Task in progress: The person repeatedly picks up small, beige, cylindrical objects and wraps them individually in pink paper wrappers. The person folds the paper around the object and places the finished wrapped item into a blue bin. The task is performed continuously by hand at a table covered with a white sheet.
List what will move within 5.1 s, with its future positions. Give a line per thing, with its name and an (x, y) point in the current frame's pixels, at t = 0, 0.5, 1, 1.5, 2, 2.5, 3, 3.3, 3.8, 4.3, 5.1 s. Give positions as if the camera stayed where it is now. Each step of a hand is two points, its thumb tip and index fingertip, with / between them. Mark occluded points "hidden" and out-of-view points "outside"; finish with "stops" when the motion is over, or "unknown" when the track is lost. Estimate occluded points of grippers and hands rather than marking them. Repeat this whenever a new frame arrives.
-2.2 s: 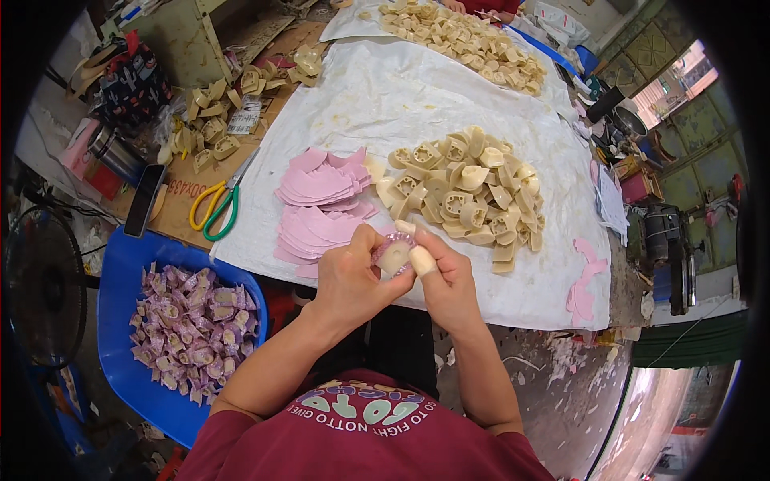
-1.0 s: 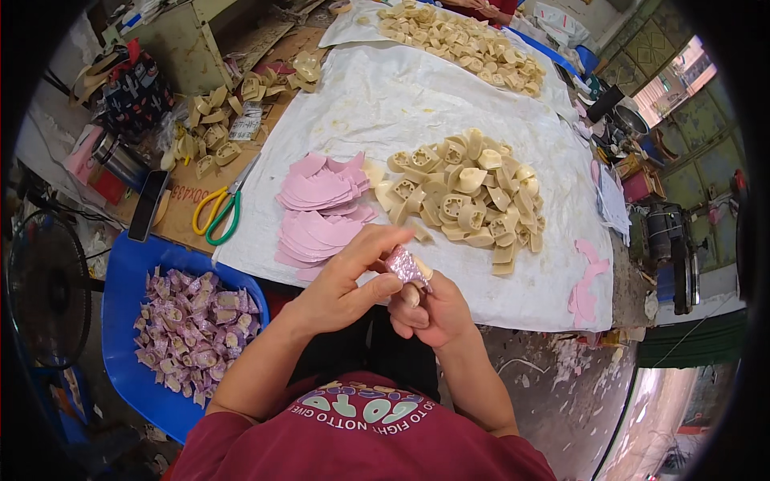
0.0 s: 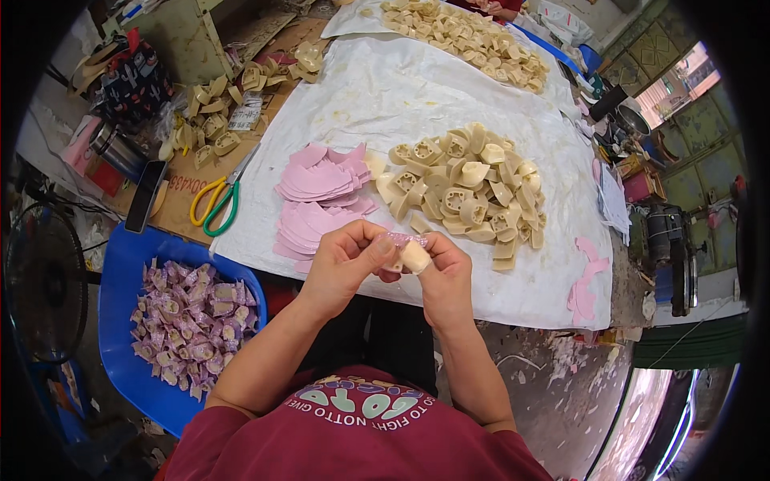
beige piece wrapped in glittery pink: (401, 250) (275, 241) hidden hidden hidden hidden hidden hidden hidden hidden hidden
beige plastic piece: (420, 225) (420, 225) (420, 225) (420, 225) (430, 230) (364, 269) (385, 267) (389, 268) (392, 272) (395, 260) (395, 256)
pink wrapper strip: hidden hidden (325, 228) (334, 253) (377, 208) (378, 212) (361, 232) (356, 232) (359, 235) (363, 230) (385, 245)
left hand: (389, 241)/(393, 244) (275, 244)/(277, 231) (291, 259)/(283, 235) (346, 252)/(363, 246) (357, 197)/(376, 189) (348, 194)/(373, 186) (347, 223)/(382, 204) (348, 227)/(385, 206) (347, 227)/(387, 204) (354, 222)/(397, 211) (388, 255)/(387, 245)
right hand: (407, 249)/(404, 247) (370, 268)/(371, 251) (344, 228)/(347, 221) (369, 283)/(365, 264) (432, 237)/(439, 217) (372, 277)/(371, 247) (397, 272)/(410, 248) (396, 276)/(411, 252) (395, 277)/(415, 258) (401, 269)/(418, 253) (409, 272)/(410, 255)

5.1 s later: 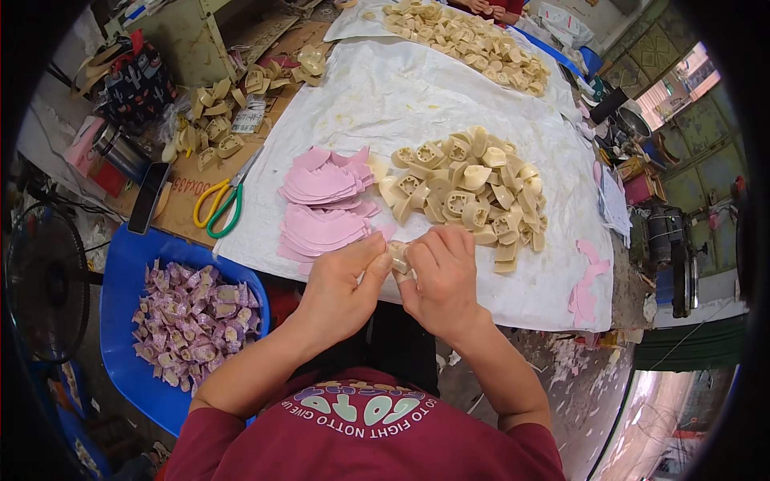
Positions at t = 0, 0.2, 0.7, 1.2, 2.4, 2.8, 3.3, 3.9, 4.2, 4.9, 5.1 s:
beige plastic piece: (398, 259) (399, 265) (387, 269) (396, 259) (394, 281) (395, 264) (395, 253) (390, 256) (396, 257) (394, 256) (397, 265)
pink wrapper strip: (388, 247) (393, 251) (381, 249) hidden (421, 255) (413, 262) (411, 261) (409, 267) (405, 266) (412, 248) (416, 263)
left hand: (391, 258)/(390, 247) (381, 258)/(385, 254) (381, 266)/(391, 248) (381, 257)/(389, 248) (382, 295)/(382, 287) (385, 281)/(392, 273) (384, 265)/(389, 257) (385, 267)/(387, 261) (384, 268)/(386, 257) (392, 259)/(387, 250) (389, 266)/(385, 258)
right hand: (412, 274)/(413, 257) (419, 277)/(419, 260) (406, 281)/(406, 264) (394, 270)/(402, 258) (432, 270)/(421, 239) (423, 283)/(413, 254) (405, 277)/(414, 247) (437, 279)/(417, 255) (434, 272)/(409, 257) (418, 263)/(419, 246) (434, 249)/(415, 250)

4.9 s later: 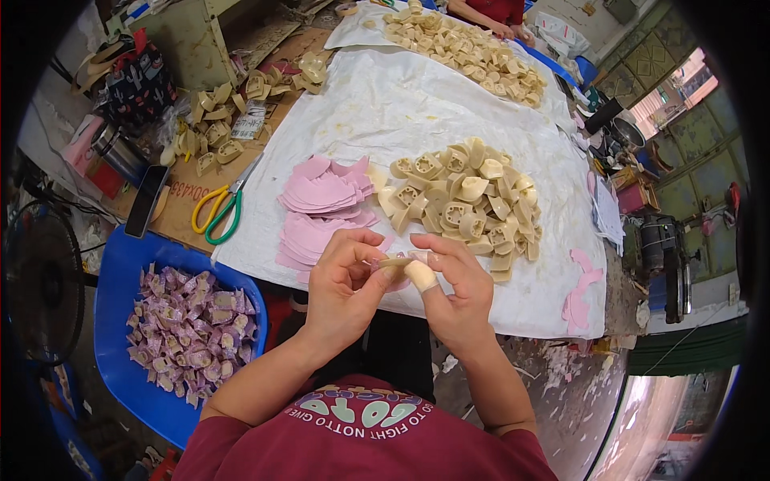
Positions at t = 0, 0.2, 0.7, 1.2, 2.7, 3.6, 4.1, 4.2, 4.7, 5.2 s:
beige plastic piece: (395, 267) (397, 275) (386, 275) (385, 270) (384, 256) (383, 257) (391, 250) (401, 251) (397, 262) (396, 278)
pink wrapper strip: (411, 259) (415, 273) (401, 265) (385, 267) (381, 240) (381, 247) (387, 240) (391, 246) (394, 262) (396, 272)
left hand: (392, 269)/(387, 260) (389, 276)/(385, 268) (383, 267)/(380, 256) (389, 268)/(384, 256) (365, 233)/(381, 201) (375, 232)/(392, 203) (386, 248)/(388, 203) (380, 245)/(389, 200) (401, 289)/(377, 195) (369, 289)/(409, 236)
right hand: (418, 273)/(419, 256) (433, 259)/(415, 260) (417, 268)/(409, 260) (403, 268)/(406, 260) (395, 260)/(391, 218) (378, 278)/(382, 227) (385, 272)/(394, 227) (394, 276)/(402, 227) (406, 266)/(395, 227) (417, 260)/(405, 256)

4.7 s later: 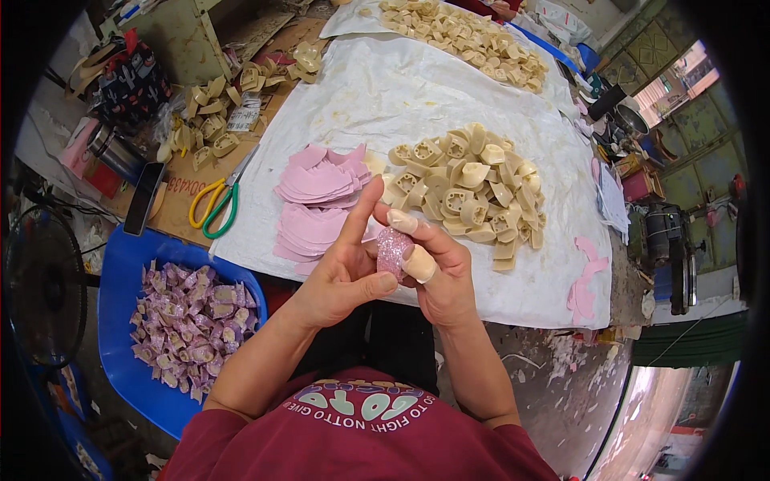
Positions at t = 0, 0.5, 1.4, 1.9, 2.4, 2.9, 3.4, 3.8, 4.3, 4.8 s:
beige plastic piece: (395, 251) (396, 268) (394, 244) (399, 235) (392, 236) (391, 248) (388, 253) (386, 252) (380, 249) (381, 242)
pink wrapper strip: (392, 251) (396, 261) (393, 232) (396, 222) (396, 222) (393, 232) (385, 253) (384, 250) (380, 246) (377, 231)
left hand: (398, 280)/(374, 182) (369, 280)/(408, 225) (401, 264)/(387, 230) (408, 249)/(384, 231) (385, 238)/(386, 199) (377, 235)/(390, 216) (389, 269)/(388, 243) (397, 268)/(388, 254) (384, 260)/(380, 251) (370, 240)/(372, 241)
right hand: (404, 255)/(393, 215) (417, 249)/(404, 245) (420, 230)/(411, 226) (417, 228)/(406, 210) (413, 236)/(400, 234) (402, 254)/(397, 261) (409, 243)/(393, 271) (408, 247)/(402, 250) (399, 252)/(393, 249) (395, 259)/(388, 253)

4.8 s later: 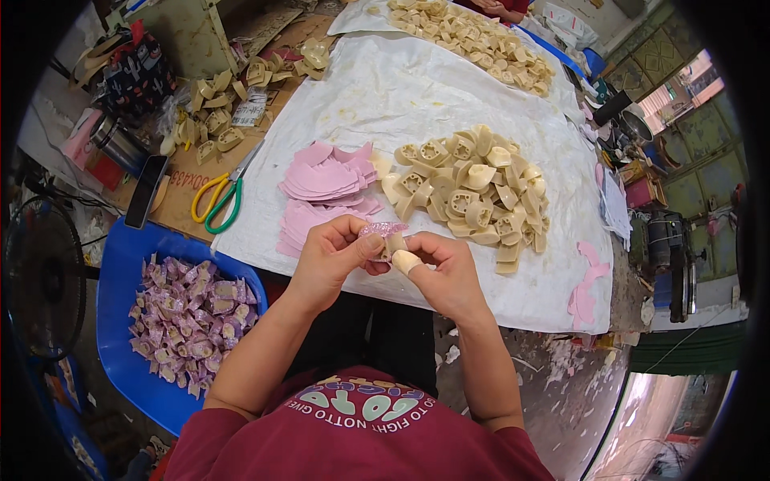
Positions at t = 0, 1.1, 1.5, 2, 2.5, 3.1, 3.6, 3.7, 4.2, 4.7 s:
pink wrapper strip: hidden (320, 227) (326, 253) (316, 233) (445, 192) (412, 210) (385, 243) (375, 248) (369, 251) (383, 248)
beige plastic piece: hidden hidden hidden hidden (445, 232) (474, 271) (405, 277) (390, 281) (402, 289) (402, 271)
left hand: (375, 239)/(377, 239) (229, 267)/(219, 247) (331, 269)/(328, 248) (307, 224)/(322, 215) (437, 181)/(451, 176) (402, 199)/(411, 190) (352, 227)/(380, 219) (354, 235)/(385, 224) (362, 245)/(401, 230) (381, 249)/(398, 237)
right hand: (400, 258)/(392, 252) (339, 234)/(339, 225) (389, 210)/(392, 203) (410, 222)/(396, 204) (447, 258)/(440, 236) (477, 282)/(487, 266) (408, 288)/(425, 264) (401, 288)/(415, 270) (407, 293)/(428, 276) (420, 282)/(431, 268)

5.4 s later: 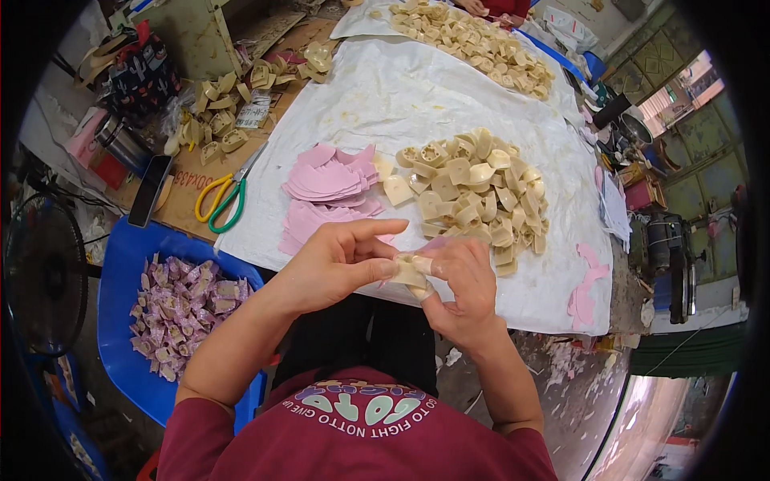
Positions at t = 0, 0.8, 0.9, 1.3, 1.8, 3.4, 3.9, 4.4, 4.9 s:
pink wrapper strip: (423, 249) (371, 247) (374, 247) (382, 249) (423, 274) (392, 264) (400, 240) (374, 253) (369, 242)
beige plastic piece: (408, 271) (401, 255) (403, 255) (393, 265) (397, 290) (396, 267) (412, 245) (383, 269) (375, 266)
left hand: (394, 265)/(406, 225) (384, 248)/(388, 242) (380, 250)/(384, 245) (379, 276)/(378, 259) (376, 304)/(384, 294) (395, 268)/(389, 259) (395, 255)/(391, 226) (368, 237)/(389, 214) (378, 243)/(380, 210)
right hand: (423, 282)/(429, 270) (394, 270)/(405, 255) (395, 269)/(404, 255) (396, 280)/(413, 245) (448, 280)/(428, 262) (412, 268)/(419, 262) (423, 264)/(428, 254) (393, 273)/(382, 234) (387, 268)/(373, 239)

